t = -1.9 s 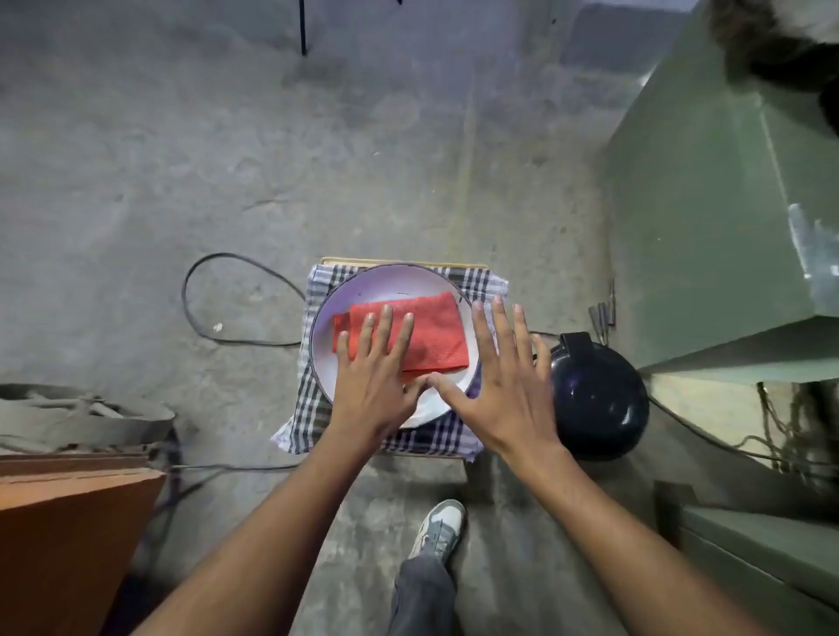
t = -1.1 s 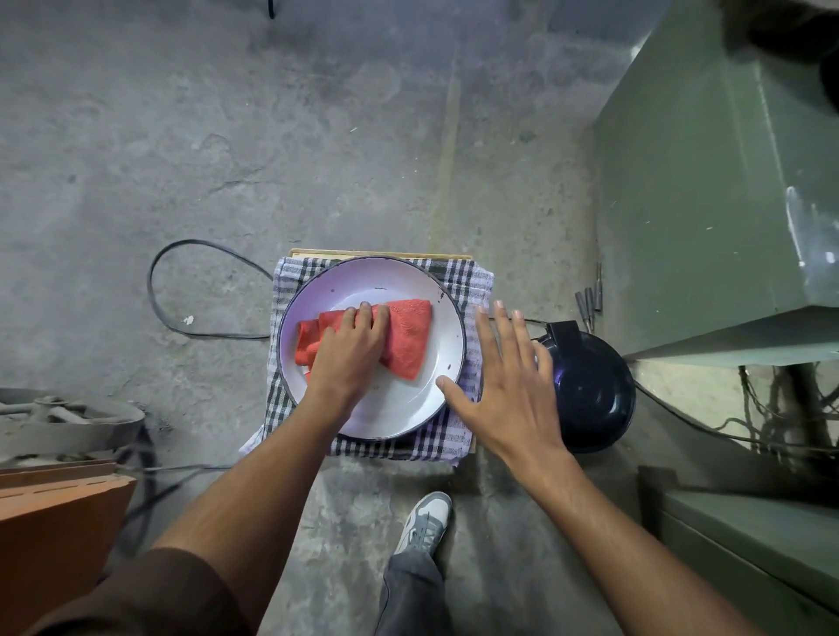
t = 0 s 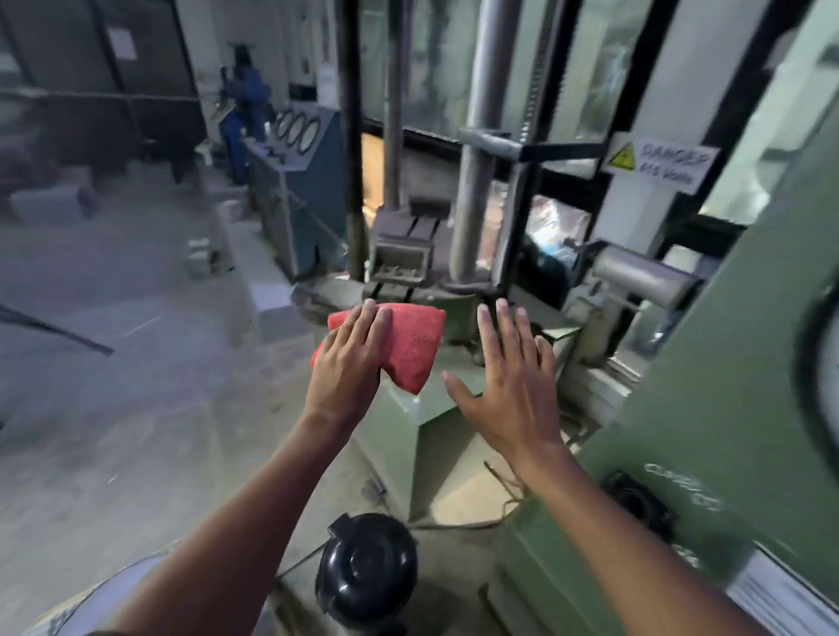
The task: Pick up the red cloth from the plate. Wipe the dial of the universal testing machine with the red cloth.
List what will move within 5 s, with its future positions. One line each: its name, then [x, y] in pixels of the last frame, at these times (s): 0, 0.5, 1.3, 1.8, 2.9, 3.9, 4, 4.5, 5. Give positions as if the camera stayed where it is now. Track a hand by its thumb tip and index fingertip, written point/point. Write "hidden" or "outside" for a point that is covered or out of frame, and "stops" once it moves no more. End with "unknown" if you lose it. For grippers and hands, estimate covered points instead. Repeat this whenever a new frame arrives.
red cloth: [389, 344] outside outside outside outside outside outside outside outside
left hand: [371, 362]/[390, 313] outside outside outside outside outside outside outside outside
right hand: [458, 364]/[502, 300] outside outside outside outside outside outside outside outside

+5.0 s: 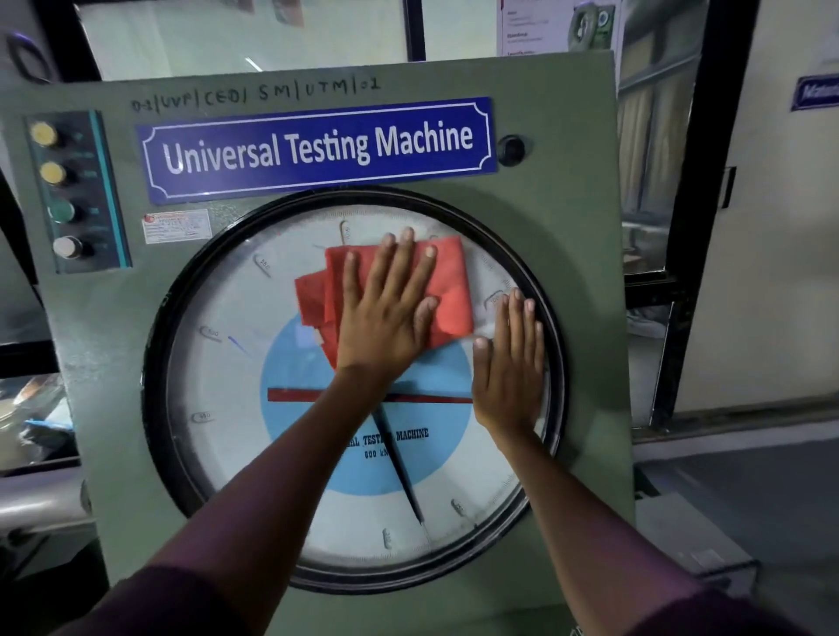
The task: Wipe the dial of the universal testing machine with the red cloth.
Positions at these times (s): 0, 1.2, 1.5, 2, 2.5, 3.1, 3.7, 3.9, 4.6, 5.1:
red cloth: [389, 295] [341, 283] [282, 293] [278, 293] [199, 261] [383, 215] [257, 234] [288, 223] [347, 210] [237, 242]
left hand: [432, 303]/[425, 253] [381, 274]/[360, 227] [314, 278]/[287, 235] [318, 280]/[289, 237] [206, 244]/[163, 222] [418, 204]/[404, 180] [281, 214]/[255, 199] [322, 202]/[299, 184] [388, 239]/[352, 168] [222, 257]/[224, 218]
right hand: [491, 338]/[515, 300] [466, 345]/[480, 298] [464, 347]/[480, 299] [465, 347]/[479, 299] [463, 348]/[477, 300] [463, 348]/[477, 300] [463, 347]/[477, 299] [463, 347]/[478, 299] [464, 347]/[477, 300] [430, 354]/[471, 298]

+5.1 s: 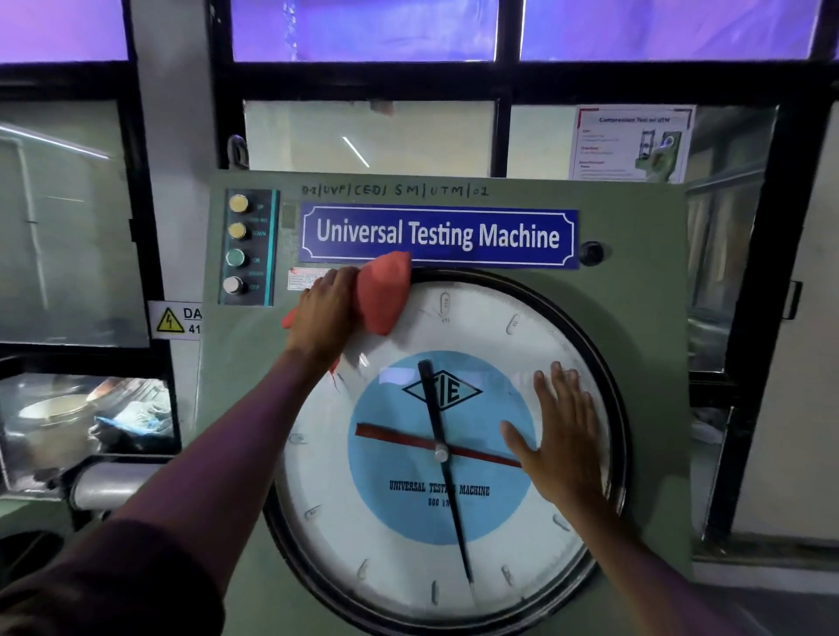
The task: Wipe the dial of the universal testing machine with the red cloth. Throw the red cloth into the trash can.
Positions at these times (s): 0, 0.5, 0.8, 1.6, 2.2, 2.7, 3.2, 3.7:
red cloth: [361, 299] [241, 341] [6, 446] hidden hidden hidden hidden outside
left hand: [348, 309]/[354, 279] [218, 355]/[227, 296] outside unknown
right hand: [507, 417]/[545, 374] [322, 407]/[366, 337] [147, 471]/[207, 366] outside outside outside outside outside

